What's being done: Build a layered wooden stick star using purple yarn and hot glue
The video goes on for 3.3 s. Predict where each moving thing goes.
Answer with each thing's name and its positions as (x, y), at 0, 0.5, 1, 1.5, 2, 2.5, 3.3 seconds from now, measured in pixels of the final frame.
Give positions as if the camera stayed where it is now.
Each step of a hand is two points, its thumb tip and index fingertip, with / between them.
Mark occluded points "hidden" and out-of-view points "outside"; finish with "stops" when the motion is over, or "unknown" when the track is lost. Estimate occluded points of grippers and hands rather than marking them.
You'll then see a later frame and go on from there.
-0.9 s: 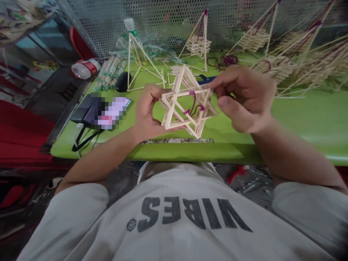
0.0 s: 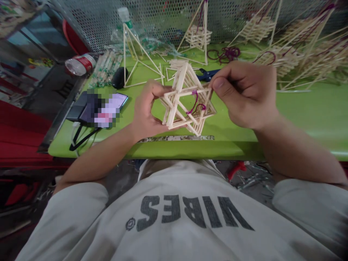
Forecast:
layered wooden stick star with purple yarn: (188, 99) (190, 114) (191, 116) (184, 101) (185, 102) (187, 109) (185, 96)
left hand: (177, 144)/(168, 99) (183, 143)/(185, 108) (186, 144)/(182, 109) (188, 128)/(176, 95) (188, 126)/(175, 98) (186, 127)/(173, 100) (184, 116)/(180, 94)
right hand: (215, 81)/(211, 92) (199, 137)/(187, 111) (202, 121)/(191, 113) (199, 111)/(194, 109) (208, 98)/(201, 102) unknown

